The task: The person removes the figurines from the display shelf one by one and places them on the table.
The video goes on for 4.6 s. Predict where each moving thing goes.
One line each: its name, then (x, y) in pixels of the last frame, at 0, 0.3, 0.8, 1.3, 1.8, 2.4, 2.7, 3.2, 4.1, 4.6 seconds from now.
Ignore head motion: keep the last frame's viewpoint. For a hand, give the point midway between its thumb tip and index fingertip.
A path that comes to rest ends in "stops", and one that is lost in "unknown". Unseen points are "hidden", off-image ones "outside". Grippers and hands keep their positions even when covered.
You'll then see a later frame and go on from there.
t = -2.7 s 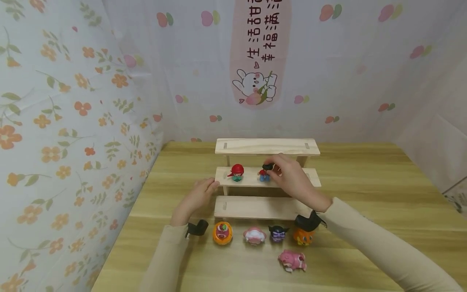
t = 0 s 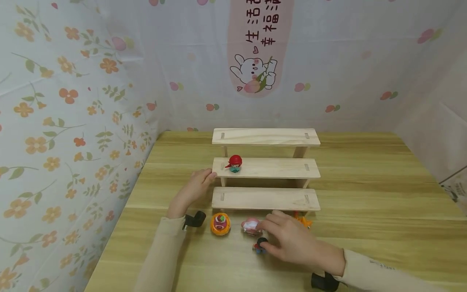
red-haired mermaid figurine: (235, 163) (235, 163) (235, 163) (235, 163) (235, 164) (235, 168) (235, 180) (232, 216) (232, 248) (232, 249)
right hand: (262, 240) (256, 225) (250, 196) (239, 167) (236, 163) (237, 170) (237, 182) (234, 218) (233, 250) (232, 251)

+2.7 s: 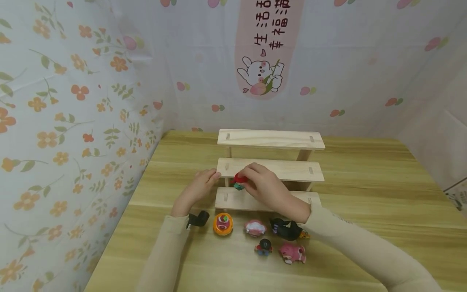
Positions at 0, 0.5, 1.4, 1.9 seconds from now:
red-haired mermaid figurine: (240, 181) (236, 217) (234, 248) (235, 250)
right hand: (242, 182) (239, 219) (236, 251) (235, 251)

